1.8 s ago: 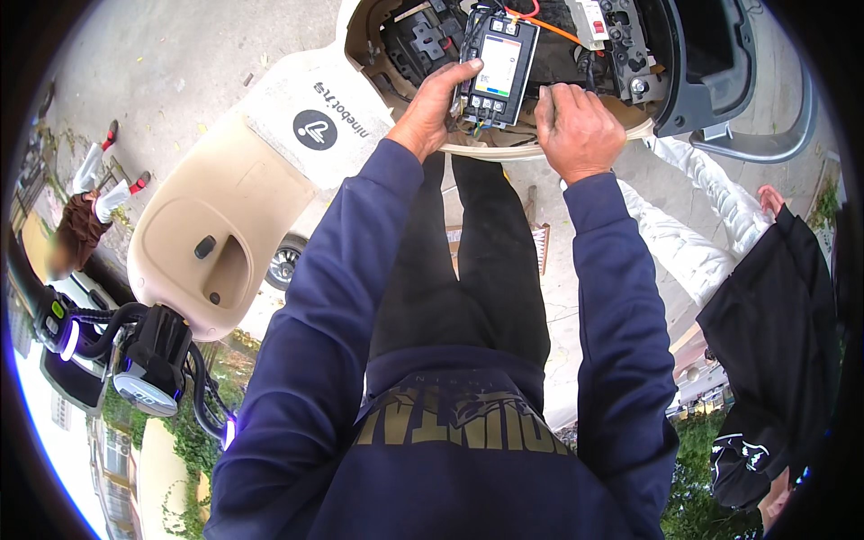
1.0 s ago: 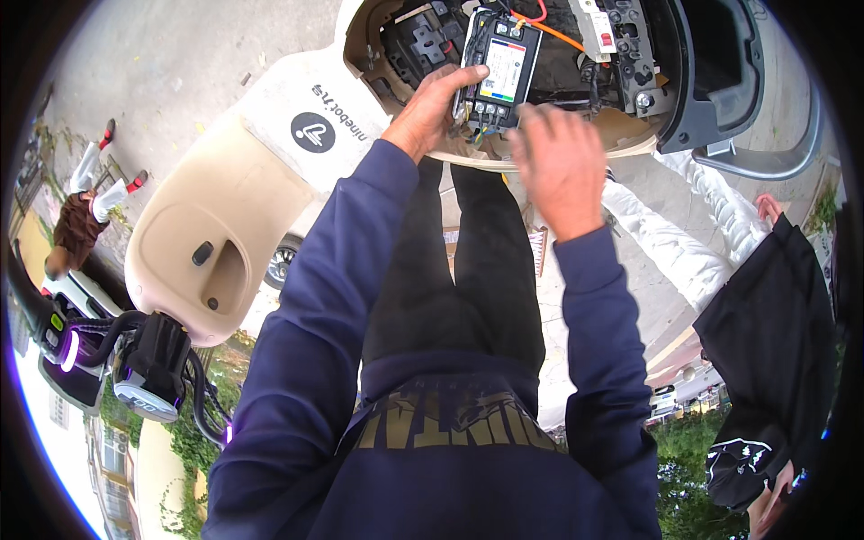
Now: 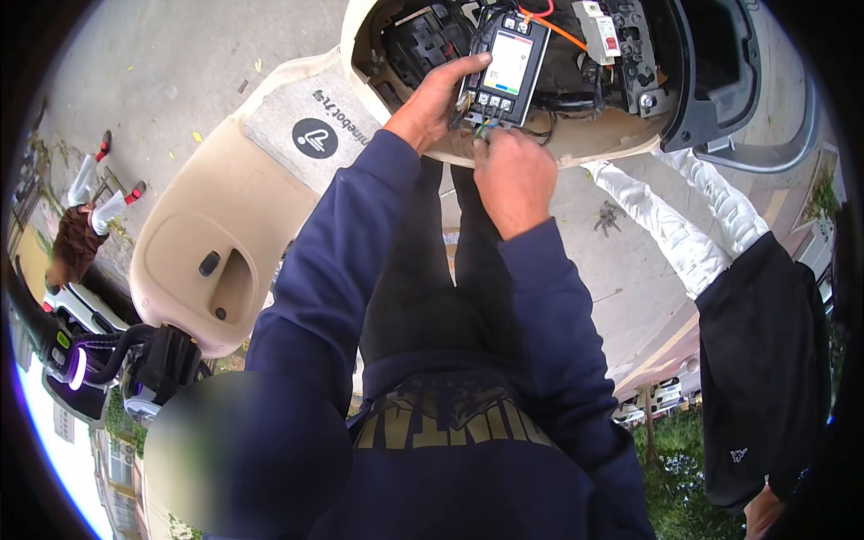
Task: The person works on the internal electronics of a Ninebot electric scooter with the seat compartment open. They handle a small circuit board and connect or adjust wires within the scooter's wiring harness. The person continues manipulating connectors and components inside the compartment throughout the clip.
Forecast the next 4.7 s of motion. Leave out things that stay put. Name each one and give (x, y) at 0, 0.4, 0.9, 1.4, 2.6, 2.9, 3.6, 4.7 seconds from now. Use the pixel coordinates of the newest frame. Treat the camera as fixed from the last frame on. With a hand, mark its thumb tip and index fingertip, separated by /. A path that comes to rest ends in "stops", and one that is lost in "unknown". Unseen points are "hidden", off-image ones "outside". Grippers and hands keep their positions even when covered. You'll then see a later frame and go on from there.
wire harness with plastic connectors: (483, 128) (477, 127) (476, 116) (503, 100) (496, 107) stops
left hand: (486, 57)/(501, 69) (485, 48)/(499, 62) (463, 96)/(462, 89) (476, 97)/(489, 97) (482, 115)/(483, 90) (489, 119)/(483, 93) (474, 103)/(476, 95) (495, 127)/(487, 121)
right hand: (480, 141)/(494, 146) (509, 48)/(498, 56) (525, 47)/(517, 51) (523, 99)/(532, 87) (514, 105)/(510, 93) (500, 103)/(507, 107) (517, 97)/(506, 101) (510, 102)/(504, 105)

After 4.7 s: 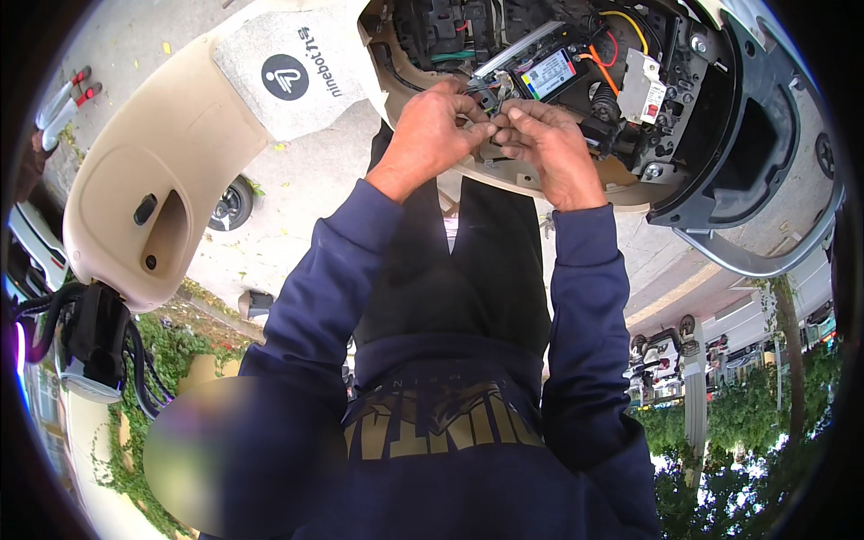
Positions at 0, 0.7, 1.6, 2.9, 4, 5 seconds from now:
left hand: (487, 129)/(480, 119) (463, 116)/(475, 108) (461, 91)/(476, 90) (492, 118)/(487, 98) (476, 100)/(488, 104) (485, 125)/(486, 97)
right hand: (513, 110)/(504, 109) (506, 100)/(500, 105) (508, 98)/(501, 104) (498, 110)/(495, 103) (492, 105)/(491, 102) (491, 104)/(494, 104)

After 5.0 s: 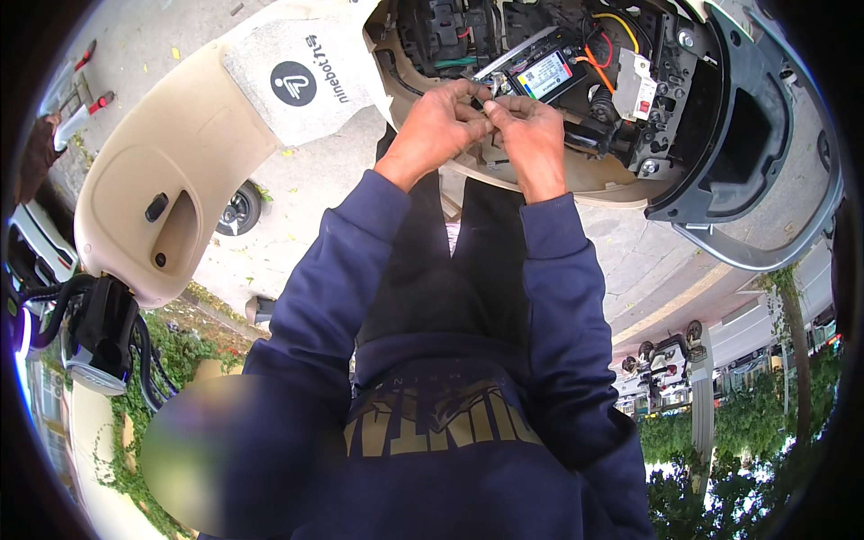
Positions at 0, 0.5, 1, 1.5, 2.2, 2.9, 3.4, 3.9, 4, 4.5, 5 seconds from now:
left hand: (485, 127)/(486, 101) (489, 91)/(491, 97) (484, 92)/(486, 98) (483, 90)/(488, 93) (488, 92)/(491, 93) (488, 88)/(489, 92) (491, 93)/(493, 95) (491, 90)/(491, 86) (491, 89)/(491, 86) (491, 85)/(492, 86) (478, 116)/(476, 99)
right hand: (490, 107)/(494, 107) (489, 105)/(494, 100) (488, 108)/(493, 113) (479, 114)/(482, 119) (486, 109)/(489, 118) (477, 116)/(477, 122) (482, 114)/(485, 119) (488, 110)/(492, 115) (486, 112)/(490, 116) (478, 114)/(485, 123) (492, 102)/(485, 110)

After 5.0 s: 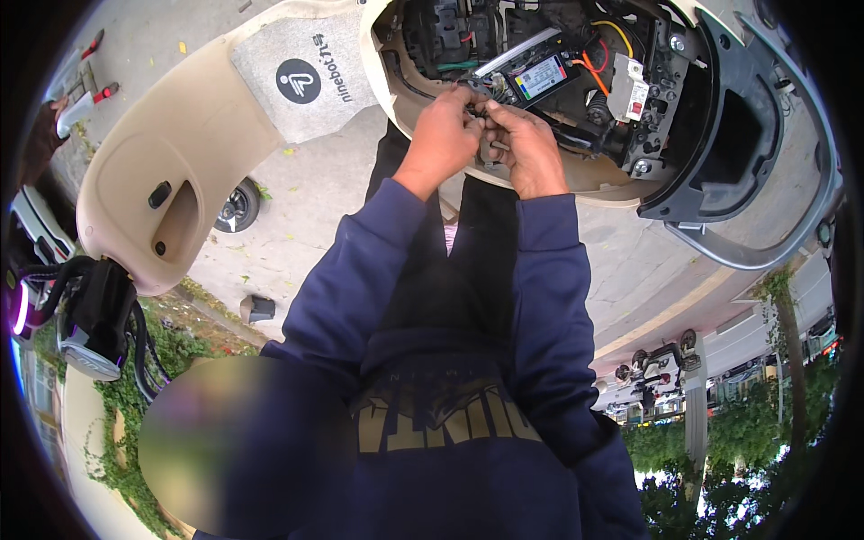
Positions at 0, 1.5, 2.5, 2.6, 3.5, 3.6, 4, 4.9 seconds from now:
right hand: (492, 103)/(485, 111) (475, 95)/(476, 101) (492, 84)/(491, 91) (492, 86)/(491, 93) (506, 79)/(506, 83) (531, 69)/(527, 74) (493, 89)/(492, 101) (501, 83)/(503, 89)

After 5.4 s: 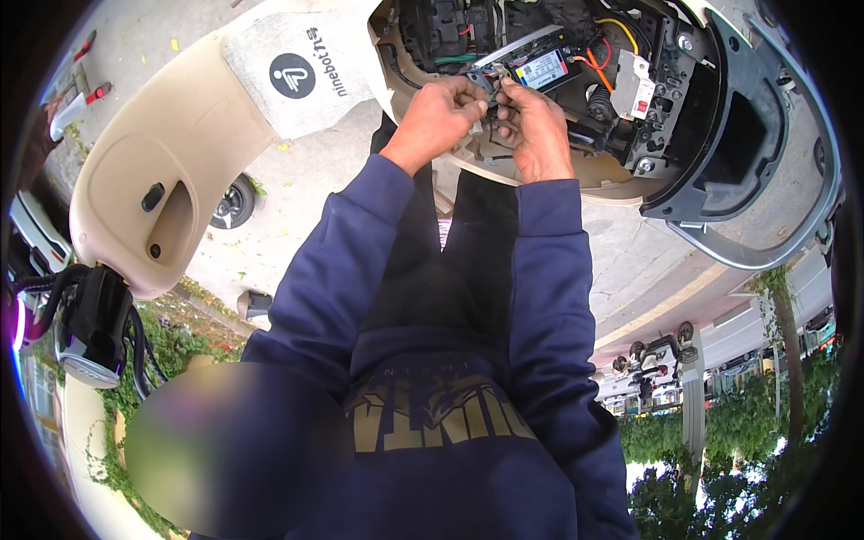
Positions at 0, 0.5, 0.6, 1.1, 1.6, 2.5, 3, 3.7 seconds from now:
left hand: (484, 106)/(480, 105) (487, 100)/(488, 102) (486, 100)/(486, 103) (481, 101)/(479, 103) (482, 102)/(481, 106) (488, 77)/(493, 90) (488, 74)/(492, 80) (483, 67)/(487, 72)
right hand: (506, 82)/(502, 88) (495, 85)/(491, 91) (495, 83)/(493, 89) (498, 75)/(501, 83) (502, 74)/(507, 80) (495, 89)/(485, 96) (478, 99)/(475, 104) (482, 82)/(468, 82)

